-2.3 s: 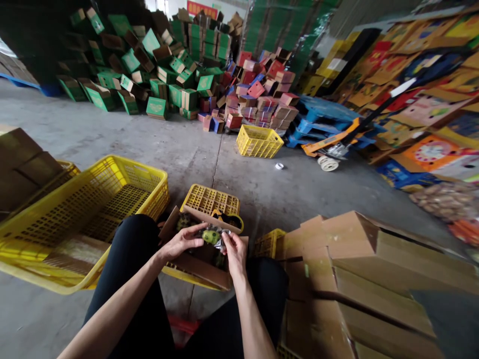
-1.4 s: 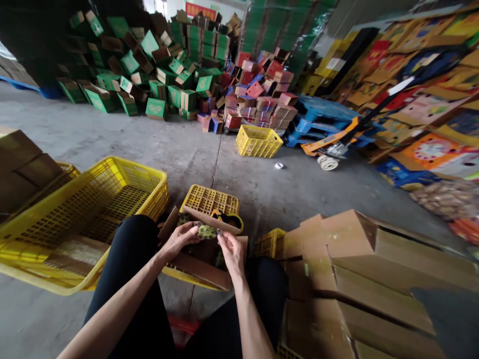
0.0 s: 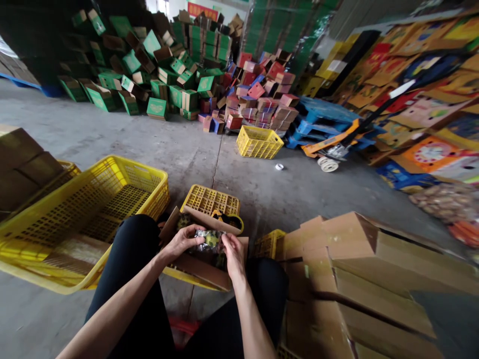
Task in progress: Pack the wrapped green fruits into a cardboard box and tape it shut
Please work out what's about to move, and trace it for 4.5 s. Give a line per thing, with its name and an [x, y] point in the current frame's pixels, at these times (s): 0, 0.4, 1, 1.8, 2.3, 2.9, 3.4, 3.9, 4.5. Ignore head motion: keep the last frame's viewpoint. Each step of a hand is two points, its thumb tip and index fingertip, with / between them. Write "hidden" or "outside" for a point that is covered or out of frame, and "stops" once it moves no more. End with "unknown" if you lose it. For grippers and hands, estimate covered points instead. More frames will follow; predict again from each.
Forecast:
green fruit in clear wrap: [211, 240] [210, 238] [208, 233] [207, 239] [193, 238] hidden hidden [192, 249] [192, 249]
green fruit in clear wrap: [221, 261] [221, 261] [221, 261] hidden hidden hidden hidden [212, 239] [211, 237]
left hand: [205, 239]/[206, 231] [204, 234]/[204, 231] [197, 223]/[199, 233] [202, 230]/[203, 232] [198, 230]/[196, 233] [189, 240]/[199, 239] [197, 241]/[199, 238] [201, 229]/[203, 226] [206, 240]/[205, 234]
right hand: [223, 234]/[220, 238] [223, 232]/[220, 234] [218, 235]/[215, 232] [217, 234]/[214, 242] [222, 246]/[217, 241] [213, 259]/[215, 246] [217, 253]/[216, 246] [222, 234]/[222, 237] [224, 232]/[222, 237]

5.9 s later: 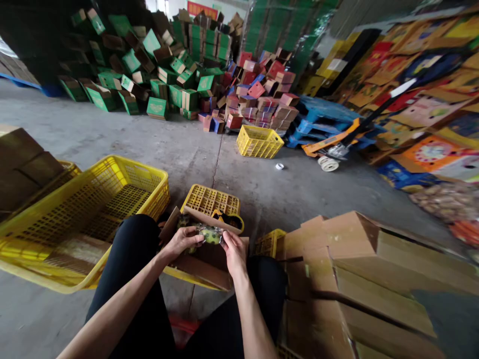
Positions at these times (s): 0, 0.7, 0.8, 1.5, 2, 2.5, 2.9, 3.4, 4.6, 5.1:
left hand: [204, 237]/[206, 232] [193, 220]/[203, 224] [195, 220]/[206, 227] [203, 235]/[205, 223] [203, 237]/[204, 228] [202, 233]/[206, 226] [205, 236]/[206, 228] [202, 233]/[203, 228] stops
right hand: [225, 231]/[222, 230] [218, 238]/[217, 232] [214, 242]/[213, 239] [216, 239]/[215, 230] [216, 236]/[215, 228] [216, 237]/[216, 228] [217, 236]/[222, 220] [215, 239]/[220, 222] [223, 232]/[218, 231] [213, 240]/[219, 221]

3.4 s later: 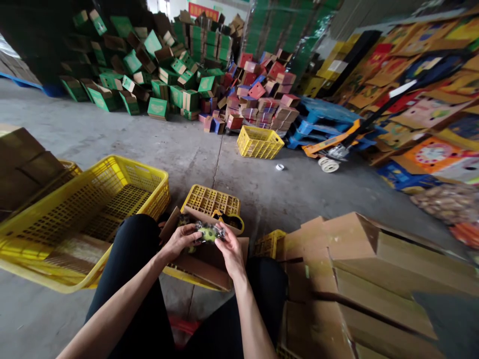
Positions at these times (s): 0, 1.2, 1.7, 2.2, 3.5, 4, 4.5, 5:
left hand: [202, 233]/[203, 228] [203, 229]/[209, 232] [202, 231]/[203, 234] [204, 235]/[205, 220] [209, 248]/[211, 234] [203, 236]/[199, 234] [202, 232]/[198, 233] [205, 240]/[205, 235]
right hand: [216, 239]/[220, 222] [223, 232]/[219, 231] [214, 240]/[220, 221] [219, 234]/[215, 233] [225, 233]/[224, 232] [228, 232]/[226, 230] [223, 233]/[220, 231] [220, 234]/[218, 236]

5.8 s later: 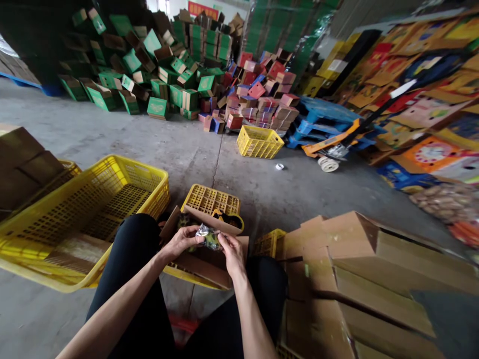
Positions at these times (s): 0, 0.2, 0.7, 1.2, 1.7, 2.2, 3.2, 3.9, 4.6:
left hand: [204, 239]/[208, 232] [205, 241]/[210, 231] [206, 237]/[209, 234] [208, 246]/[214, 236] [207, 244]/[208, 234] [205, 237]/[203, 231] [202, 233]/[205, 221] [205, 237]/[207, 229] [200, 228]/[204, 229]
right hand: [219, 234]/[216, 231] [222, 233]/[219, 230] [215, 236]/[214, 231] [219, 234]/[220, 228] [220, 233]/[220, 228] [223, 232]/[223, 232] [211, 242]/[219, 221] [221, 235]/[219, 228] [223, 233]/[220, 231]

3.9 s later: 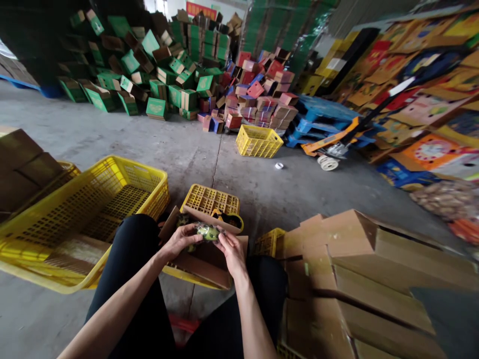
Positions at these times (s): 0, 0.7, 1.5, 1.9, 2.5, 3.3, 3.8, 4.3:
left hand: [203, 237]/[206, 229] [199, 228]/[203, 229] [194, 220]/[205, 228] [202, 237]/[203, 229] [203, 237]/[204, 230] [202, 234]/[204, 227] [199, 230]/[202, 223] [194, 221]/[199, 222]
right hand: [220, 234]/[218, 228] [222, 232]/[219, 230] [220, 233]/[216, 231] [228, 228]/[221, 223] [217, 236]/[218, 229] [224, 232]/[222, 230] [216, 235]/[215, 233] [219, 232]/[218, 229]

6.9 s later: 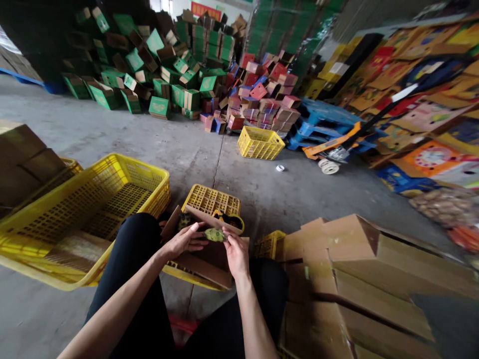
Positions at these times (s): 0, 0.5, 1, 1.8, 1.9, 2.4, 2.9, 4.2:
left hand: [198, 223]/[205, 223] [205, 240]/[206, 227] [204, 236]/[205, 220] [201, 227]/[197, 234] [200, 226]/[197, 233] [194, 218]/[203, 222] [203, 233]/[203, 221] [202, 231]/[207, 224]

